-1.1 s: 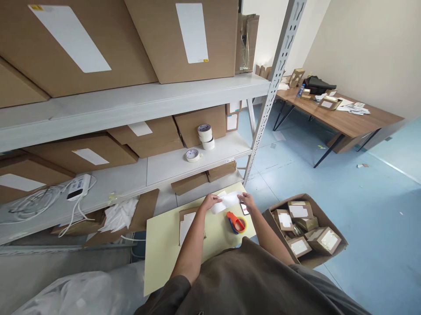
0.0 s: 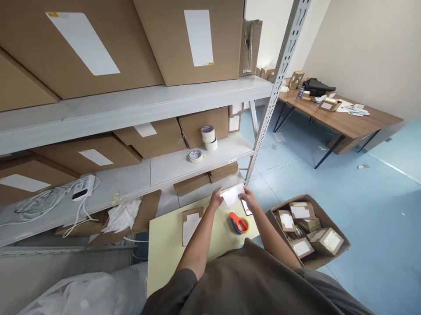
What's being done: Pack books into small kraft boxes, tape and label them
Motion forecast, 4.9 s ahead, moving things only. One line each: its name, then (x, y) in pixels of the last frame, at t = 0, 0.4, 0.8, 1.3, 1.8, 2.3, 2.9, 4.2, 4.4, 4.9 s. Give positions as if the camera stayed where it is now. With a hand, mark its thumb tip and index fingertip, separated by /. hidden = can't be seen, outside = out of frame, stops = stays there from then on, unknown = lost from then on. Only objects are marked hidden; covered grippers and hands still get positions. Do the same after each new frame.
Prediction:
white shipping label: (232, 196) (224, 204) (193, 204) (200, 199) (213, 205) (213, 203) (212, 205) (100, 255) (75, 275) (107, 250)
label backing paper: hidden hidden hidden hidden hidden hidden (215, 200) (134, 222) (120, 220) hidden
left hand: (228, 194)/(225, 190) (222, 208)/(222, 208) (196, 208)/(197, 207) (202, 203)/(203, 201) (212, 206)/(213, 204) (208, 206)/(211, 207) (207, 206)/(210, 208) (89, 267)/(102, 261) (63, 285)/(80, 277) (109, 257)/(118, 256)
right hand: (240, 195)/(239, 190) (227, 199)/(224, 192) (208, 205)/(207, 205) (214, 204)/(214, 207) (214, 204)/(214, 207) (211, 206)/(211, 209) (213, 207)/(215, 209) (134, 224)/(141, 220) (115, 219)/(123, 216) (124, 241)/(129, 247)

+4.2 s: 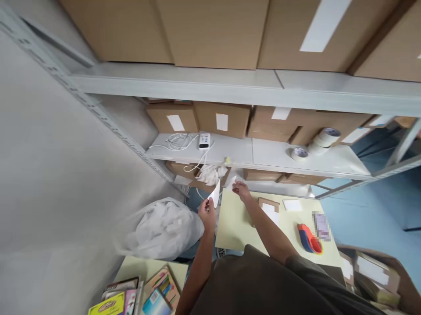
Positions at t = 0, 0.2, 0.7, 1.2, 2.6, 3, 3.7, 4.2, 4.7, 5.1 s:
small kraft box: (268, 212) (268, 212) (268, 212) (268, 212) (268, 212) (268, 212) (255, 209) (250, 202) (300, 213) (360, 252)
white shipping label: (214, 194) (200, 199) (217, 193) (264, 203) (263, 208) (262, 207) hidden hidden hidden hidden
label backing paper: (232, 182) (220, 175) hidden hidden hidden hidden hidden hidden hidden hidden
left hand: (211, 199)/(212, 199) (196, 202)/(199, 202) (221, 200)/(222, 202) (260, 209)/(255, 208) (257, 210)/(257, 210) (261, 208)/(261, 205) (248, 205)/(245, 197) (252, 210)/(247, 198) (300, 221)/(298, 207) (383, 262)/(375, 250)
right hand: (232, 184)/(235, 183) (219, 172)/(222, 173) (230, 193)/(228, 200) (268, 210)/(268, 213) (266, 213)/(269, 209) (267, 215)/(268, 207) (267, 215)/(268, 215) (257, 210)/(256, 206) (314, 228)/(313, 223) (393, 279)/(388, 275)

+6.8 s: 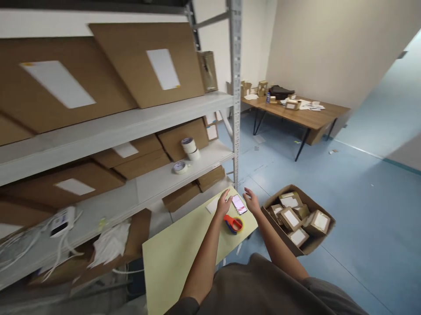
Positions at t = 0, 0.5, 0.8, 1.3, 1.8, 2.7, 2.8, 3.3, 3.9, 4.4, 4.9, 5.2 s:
orange and blue tape dispenser: (233, 224) (233, 224) (233, 224) (233, 222) (235, 222) (187, 228) (180, 230) (169, 228) (176, 197) (166, 184) (164, 183) (170, 183)
left hand: (233, 196)/(230, 190) (191, 221)/(190, 214) (202, 228)/(200, 220) (222, 247)/(220, 241) (225, 250)/(225, 247) (163, 237)/(169, 233) (155, 240)/(161, 237) (134, 236)/(145, 233) (142, 226)/(111, 223) (129, 249)/(121, 239) (135, 257)/(134, 248) (144, 258)/(143, 250)
right hand: (243, 194)/(243, 188) (203, 217)/(202, 207) (218, 221)/(217, 211) (233, 230)/(233, 228) (234, 230)/(234, 225) (187, 239)/(188, 233) (181, 243)/(181, 236) (168, 240)/(168, 232) (178, 207)/(175, 200) (169, 187)/(167, 183) (160, 194)/(156, 185) (168, 213)/(162, 205)

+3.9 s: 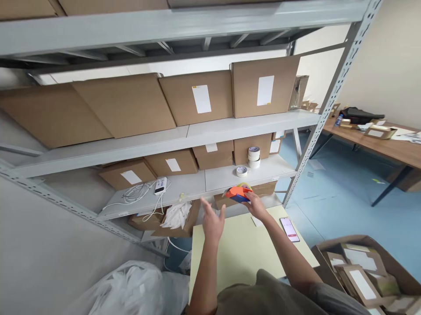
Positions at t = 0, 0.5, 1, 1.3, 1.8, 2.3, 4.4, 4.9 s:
orange and blue tape dispenser: (238, 192) (227, 180) (228, 178) stops
left hand: (222, 205)/(204, 194) (211, 219)/(205, 208) (212, 227)/(210, 220) (214, 232)/(212, 226) (200, 274)/(196, 262) outside unknown
right hand: (243, 201)/(241, 195) (232, 183)/(230, 178) (228, 186)/(226, 177) (232, 204)/(228, 196) (220, 240)/(216, 235) outside outside outside

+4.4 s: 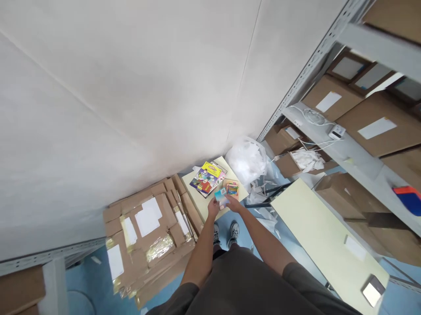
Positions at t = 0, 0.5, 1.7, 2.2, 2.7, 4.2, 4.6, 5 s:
small blue book: (222, 198) (251, 186) (377, 230) (370, 211) (378, 205) (304, 214) (303, 206) (296, 184)
right hand: (226, 204)/(223, 195) (258, 193)/(257, 186) (392, 247)/(387, 237) (396, 231)/(393, 224) (395, 224)/(392, 214) (322, 225)/(316, 222) (318, 215)/(314, 212) (305, 189)/(304, 188)

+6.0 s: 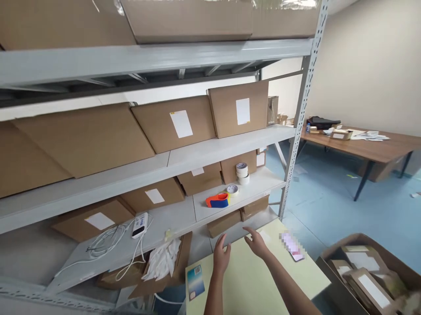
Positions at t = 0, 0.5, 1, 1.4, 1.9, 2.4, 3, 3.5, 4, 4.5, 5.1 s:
orange and blue tape dispenser: (218, 200) (219, 202) (218, 210) (248, 246) (286, 270) (296, 271) stops
left hand: (229, 244)/(227, 233) (218, 247)/(214, 239) (209, 267)/(207, 256) (222, 282)/(221, 270) (248, 288)/(246, 275) (230, 291)/(225, 278) outside outside outside outside outside
right hand: (246, 238)/(241, 228) (223, 207)/(219, 201) (225, 217)/(221, 214) (254, 256)/(251, 253) (291, 278)/(286, 270) (275, 272)/(273, 264) outside outside outside outside (191, 275)/(198, 269)

